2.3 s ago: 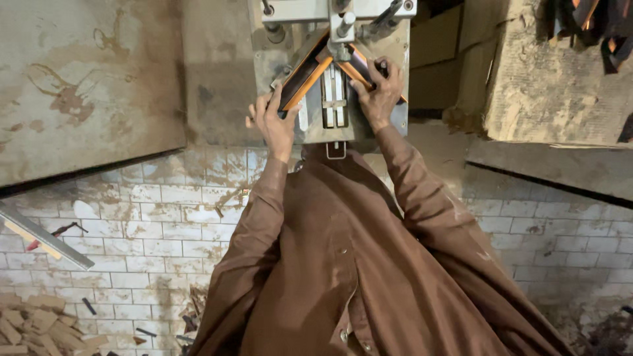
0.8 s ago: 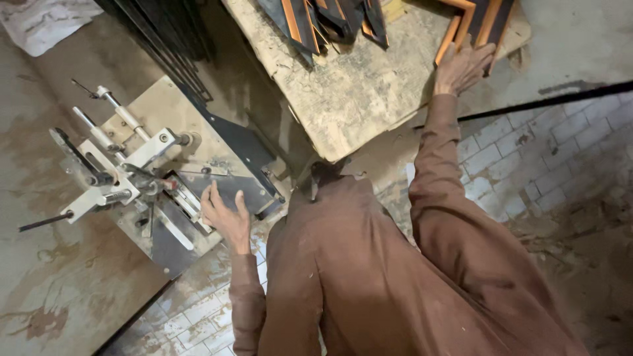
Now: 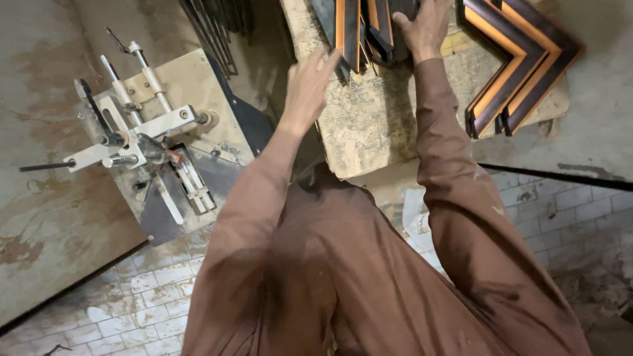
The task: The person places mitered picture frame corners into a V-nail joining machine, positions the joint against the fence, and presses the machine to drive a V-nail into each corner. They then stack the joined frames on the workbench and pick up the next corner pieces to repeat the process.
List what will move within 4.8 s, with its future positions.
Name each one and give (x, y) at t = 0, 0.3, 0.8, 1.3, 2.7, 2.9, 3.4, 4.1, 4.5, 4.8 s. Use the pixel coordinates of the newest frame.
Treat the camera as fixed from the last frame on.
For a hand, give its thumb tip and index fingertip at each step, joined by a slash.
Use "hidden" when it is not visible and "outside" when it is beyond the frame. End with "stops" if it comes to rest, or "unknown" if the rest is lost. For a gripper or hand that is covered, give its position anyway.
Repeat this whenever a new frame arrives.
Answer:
long black and orange moulding piece: (347, 32) (347, 32) (380, 16) (282, 93) (177, 166) (178, 165) (185, 183) (185, 179) (189, 176) (189, 176)
short black and orange moulding piece: (404, 15) (423, 0) (425, 71) (339, 111) (227, 137) (228, 139) (232, 155) (233, 152) (236, 149) (238, 150)
left hand: (315, 81)/(339, 46) (345, 18)/outside (354, 30)/outside (291, 132)/(270, 106) (189, 177)/(157, 160) (188, 175)/(161, 161) (193, 185)/(165, 170) (196, 185)/(170, 176) (199, 186)/(174, 175) (201, 188)/(174, 178)
right hand: (392, 7)/outside outside (441, 100)/(419, 92) (351, 145)/(337, 142) (221, 158)/(220, 134) (216, 157)/(214, 134) (219, 172)/(217, 149) (220, 173)/(227, 152) (222, 172)/(234, 150) (229, 172)/(235, 152)

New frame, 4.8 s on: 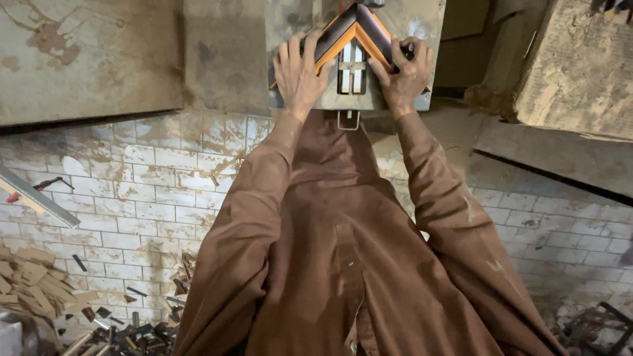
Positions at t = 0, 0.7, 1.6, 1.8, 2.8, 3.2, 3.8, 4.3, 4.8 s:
long black and orange moulding piece: (328, 42) (330, 42) (332, 28) (330, 17) (315, 39) (316, 38) (316, 39) (324, 51) (485, 73)
short black and orange moulding piece: (379, 42) (381, 42) (383, 30) (382, 21) (383, 29) (384, 29) (384, 28) (391, 40) (531, 107)
left hand: (331, 64)/(318, 33) (331, 66)/(319, 35) (335, 47)/(323, 5) (337, 34)/outside (300, 71)/(282, 52) (301, 70)/(284, 53) (302, 72)/(282, 53) (305, 88)/(290, 70) (353, 129)/(337, 101)
right hand: (368, 61)/(394, 38) (367, 61)/(393, 38) (370, 45)/(393, 21) (371, 30)/(395, 4) (368, 40)/(392, 16) (369, 39)/(395, 14) (369, 39)/(393, 14) (378, 55)/(411, 24) (510, 129)/(546, 118)

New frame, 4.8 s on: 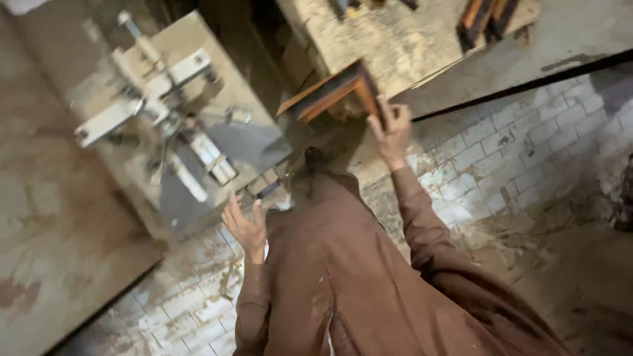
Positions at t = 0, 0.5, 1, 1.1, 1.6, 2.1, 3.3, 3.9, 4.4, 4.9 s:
long black and orange moulding piece: (324, 94) (401, 23) outside outside outside outside outside outside hidden hidden
short black and orange moulding piece: (369, 94) outside (509, 2) (509, 2) (509, 2) (509, 2) (509, 2) (509, 2) hidden hidden
long black and orange moulding piece: hidden outside outside outside outside outside (330, 92) (272, 125) (204, 166) (190, 146)
short black and orange moulding piece: hidden hidden hidden hidden outside outside (376, 82) (355, 91) (246, 141) (220, 124)
left hand: (261, 199)/(234, 190) (264, 153)/(244, 138) (269, 149)/(248, 135) (267, 149)/(245, 134) (260, 160)/(235, 148) (260, 152)/(236, 138) (307, 108)/(307, 76) (282, 158)/(256, 145) (207, 203)/(190, 186) (195, 175)/(176, 156)
right hand: (369, 117)/(382, 94) outside outside outside outside outside (397, 88)/(382, 85) (375, 110)/(370, 95) (271, 163)/(263, 144) (229, 133)/(218, 109)

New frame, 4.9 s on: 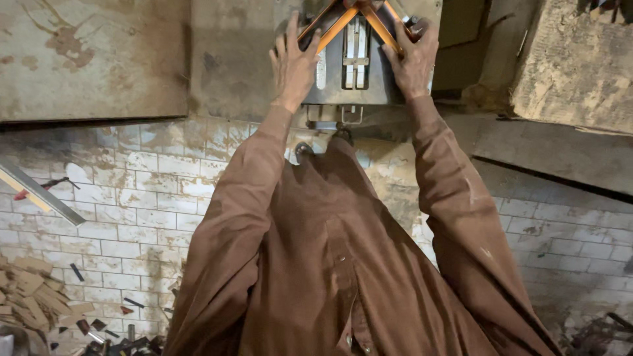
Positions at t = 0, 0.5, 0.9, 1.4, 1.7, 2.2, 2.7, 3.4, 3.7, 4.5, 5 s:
long black and orange moulding piece: (326, 27) (332, 25) (332, 44) (332, 41) (333, 43) (332, 46) (332, 44) (332, 44) (331, 24) (322, 37) (322, 37)
short black and orange moulding piece: (383, 26) (383, 26) (381, 46) (380, 43) (381, 43) (380, 47) (380, 44) (380, 43) (383, 25) (384, 27) (382, 32)
left hand: (319, 59)/(321, 26) (342, 31)/outside (340, 52)/(326, 19) (340, 58)/(326, 32) (340, 59)/(322, 33) (335, 64)/(321, 42) (337, 64)/(320, 40) (336, 62)/(321, 35) (341, 34)/(318, 2) (311, 61)/(291, 44) (311, 67)/(291, 51)
right hand: (380, 42)/(398, 8) (369, 27)/outside (365, 51)/(392, 25) (368, 58)/(394, 33) (367, 57)/(393, 35) (368, 63)/(391, 43) (368, 62)/(392, 40) (369, 64)/(392, 42) (367, 34)/(394, 7) (370, 39)/(395, 15) (368, 40)/(392, 17)

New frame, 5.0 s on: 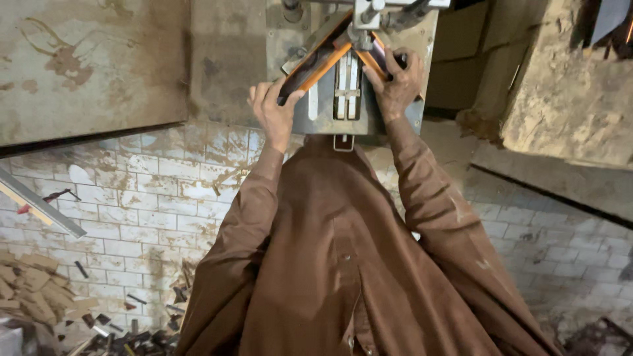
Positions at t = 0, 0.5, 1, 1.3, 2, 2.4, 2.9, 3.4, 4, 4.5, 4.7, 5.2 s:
long black and orange moulding piece: (316, 64) (315, 68) (316, 65) (318, 66) (547, 104) outside outside outside outside outside outside hidden
short black and orange moulding piece: (376, 59) (376, 57) (379, 62) (378, 59) (569, 141) outside outside stops
long black and orange moulding piece: hidden hidden hidden hidden hidden outside outside outside outside (493, 79) (439, 118) (314, 129)
short black and orange moulding piece: hidden hidden hidden hidden hidden hidden hidden outside outside (521, 94) (449, 125) (403, 76)
left hand: (305, 94)/(285, 78) (305, 93)/(285, 79) (305, 94)/(284, 80) (305, 92)/(286, 81) (359, 136)/(351, 120) (387, 110)/(383, 90) (380, 105)/(371, 88) (368, 116)/(356, 100) (371, 108)/(359, 91) (448, 104)/(454, 63) (408, 129)/(426, 100) (281, 141)/(278, 128)
right hand: (362, 66)/(386, 45) (364, 70)/(388, 49) (362, 69)/(387, 47) (368, 69)/(394, 40) (540, 165)/(565, 161) outside outside outside outside (536, 111)/(541, 88) (472, 134)/(470, 109) (407, 108)/(412, 101)

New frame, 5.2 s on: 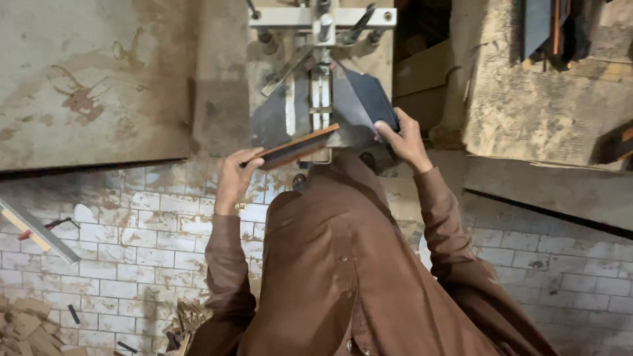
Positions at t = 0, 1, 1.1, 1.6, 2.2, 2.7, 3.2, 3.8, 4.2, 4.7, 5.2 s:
long black and orange moulding piece: (295, 148) (296, 85) (297, 84) (301, 86) (302, 95) (304, 92) (305, 94) (304, 96) stops
short black and orange moulding piece: (370, 99) (353, 82) (352, 83) (348, 82) (346, 92) (347, 93) (347, 93) (347, 95) (346, 98) stops
left hand: (264, 159)/(262, 149) (286, 113)/(290, 88) (284, 115)/(289, 90) (292, 122)/(298, 73) (291, 134)/(301, 106) (305, 104)/(297, 91) (310, 108)/(294, 90) (311, 109)/(294, 92) stops
right hand: (376, 125)/(381, 120) (353, 105)/(368, 83) (349, 101)/(362, 79) (340, 90)/(357, 68) (336, 108)/(358, 89) (337, 108)/(358, 91) (337, 109)/(359, 90) (341, 110)/(360, 93) stops

